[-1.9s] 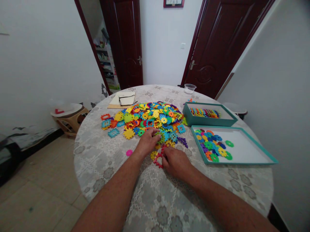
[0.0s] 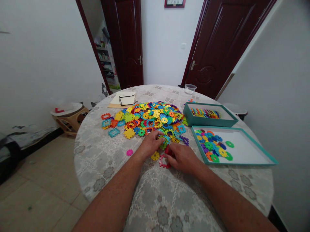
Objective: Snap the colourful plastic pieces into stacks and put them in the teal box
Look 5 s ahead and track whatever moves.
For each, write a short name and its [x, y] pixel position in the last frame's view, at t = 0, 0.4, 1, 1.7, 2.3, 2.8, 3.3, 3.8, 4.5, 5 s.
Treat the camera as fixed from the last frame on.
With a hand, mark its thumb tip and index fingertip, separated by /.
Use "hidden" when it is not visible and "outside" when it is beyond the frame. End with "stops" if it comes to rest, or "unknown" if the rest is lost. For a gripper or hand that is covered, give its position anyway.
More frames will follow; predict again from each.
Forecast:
red square frame piece: [164, 162] [165, 162] [168, 143] [207, 112] hidden hidden hidden hidden hidden hidden
light blue plastic piece: hidden hidden hidden [166, 141] [167, 140] [168, 140] [166, 142] [162, 134] stops
left hand: [165, 140]/[165, 136] [164, 136]/[162, 132] [172, 146]/[172, 141] [168, 148]/[168, 138] [167, 152]/[169, 141] [165, 147]/[167, 143] [162, 146]/[166, 139] [160, 139]/[162, 132] stops
right hand: [168, 155]/[171, 155] [168, 157]/[170, 157] [172, 145]/[173, 144] [207, 112]/[207, 112] [221, 111]/[224, 109] [178, 144]/[177, 140] [174, 148]/[173, 145] [180, 146]/[177, 141] [181, 146]/[177, 138] [180, 147]/[179, 140]

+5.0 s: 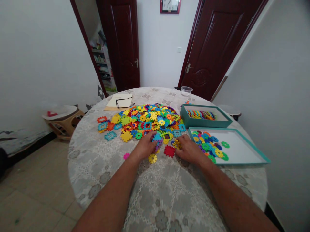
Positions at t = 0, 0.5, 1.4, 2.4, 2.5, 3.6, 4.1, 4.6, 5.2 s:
stack of yellow frame pieces: [177, 144] [178, 144] [175, 147] [172, 144] [168, 145] [172, 140] [188, 117] hidden hidden
light blue plastic piece: [157, 137] [157, 137] [158, 139] [160, 140] [160, 140] [159, 137] [163, 144] stops
left hand: [157, 143]/[158, 134] [160, 142]/[159, 135] [162, 143]/[159, 143] [165, 143]/[161, 145] [165, 143]/[161, 145] [162, 139]/[160, 141] [163, 148]/[164, 145] [163, 148]/[164, 146] [164, 146]/[163, 143]
right hand: [177, 149]/[177, 142] [178, 147]/[177, 145] [174, 153]/[174, 147] [172, 146]/[170, 145] [171, 147]/[168, 146] [174, 145]/[174, 145] [184, 120]/[186, 121] unknown

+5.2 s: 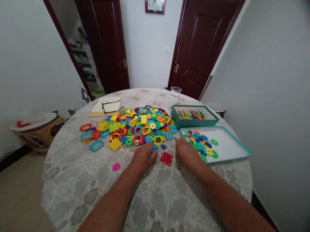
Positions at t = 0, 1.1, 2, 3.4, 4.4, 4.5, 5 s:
light blue plastic piece: [155, 149] [147, 140] [156, 146] [165, 145] [160, 148] [160, 148] [163, 147]
purple triangle piece: hidden [173, 148] [159, 148] hidden hidden hidden hidden
yellow square piece: [115, 144] [115, 144] [115, 144] [115, 144] [128, 166] [135, 170] [147, 174]
blue round disc: hidden hidden hidden hidden [142, 169] [152, 171] [167, 174]
left hand: [156, 151]/[156, 148] [148, 141]/[147, 145] [157, 150]/[156, 148] unknown
right hand: [179, 147]/[175, 141] [174, 146]/[172, 145] [159, 150]/[158, 145] [167, 145]/[166, 147] [163, 148]/[161, 149] [163, 149]/[161, 149] [165, 147]/[163, 147]

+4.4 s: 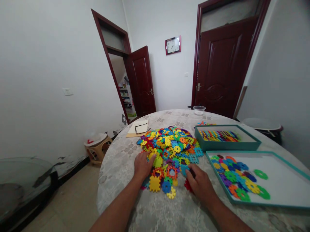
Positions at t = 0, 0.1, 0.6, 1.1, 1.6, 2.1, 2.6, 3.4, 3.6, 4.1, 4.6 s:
light blue plastic piece: [185, 170] [185, 170] [187, 168] [189, 166] [192, 163] [197, 159] [189, 180] hidden hidden hidden hidden
yellow square piece: [155, 184] [160, 190] [172, 196] [172, 204] [182, 183] [189, 175] [184, 174] [178, 172] [178, 172] hidden hidden
blue round disc: [166, 187] [175, 191] [190, 198] stops
left hand: [153, 155]/[151, 154] [157, 156]/[153, 154] [164, 153]/[158, 153] [172, 193]/[165, 172] [187, 192]/[177, 167] [179, 171]/[178, 160] [182, 181]/[184, 172] [171, 183]/[169, 170] [168, 177]/[166, 167] [172, 175]/[174, 174] [179, 194]/[183, 186]
right hand: [187, 170]/[186, 171] [187, 171]/[186, 172] [189, 170]/[187, 169] [192, 167]/[191, 168] [196, 166]/[194, 165] [201, 162]/[199, 160] [191, 182]/[186, 177] [189, 185]/[186, 185] [189, 186]/[185, 184] [192, 187]/[190, 187] [192, 192]/[188, 189]

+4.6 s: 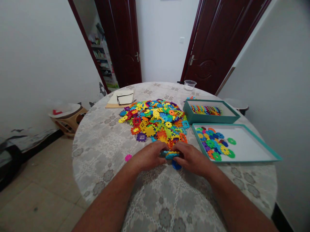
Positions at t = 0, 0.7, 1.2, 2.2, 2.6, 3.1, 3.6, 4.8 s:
blue, yellow and orange stack: [170, 155] [170, 154] [171, 155] [171, 155] [172, 153] [172, 153] [171, 151] [224, 105]
left hand: [164, 161]/[168, 154] [168, 159]/[169, 153] [170, 159]/[171, 152] [170, 160]/[171, 152] [171, 159]/[171, 150] [171, 159]/[171, 152] [169, 158]/[171, 145] [158, 146]/[157, 139]
right hand: [177, 159]/[174, 157] [180, 146]/[179, 145] [178, 155]/[176, 156] [186, 143]/[184, 143] [180, 153]/[177, 156] [181, 148]/[180, 148] [181, 146]/[181, 149] [224, 109]/[226, 104]

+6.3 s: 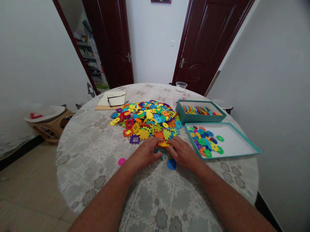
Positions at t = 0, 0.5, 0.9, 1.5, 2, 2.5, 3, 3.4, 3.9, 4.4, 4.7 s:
yellow, blue and purple stack: [164, 145] [152, 135] [162, 151] [163, 155] stops
left hand: [161, 154]/[164, 144] [151, 138]/[151, 134] [157, 154]/[158, 154] [160, 158]/[163, 153] [163, 157]/[165, 154] [165, 158]/[166, 155] [162, 157]/[166, 151] [163, 159]/[168, 152] [164, 159]/[166, 156] stops
right hand: [169, 149]/[166, 147] [162, 160]/[163, 158] [170, 147]/[171, 151] [176, 145]/[175, 145] [176, 150]/[175, 145] [178, 151]/[180, 149] [171, 152]/[169, 153] [171, 154]/[166, 154] [176, 142]/[173, 137] [177, 141]/[176, 141] [177, 138]/[178, 140]

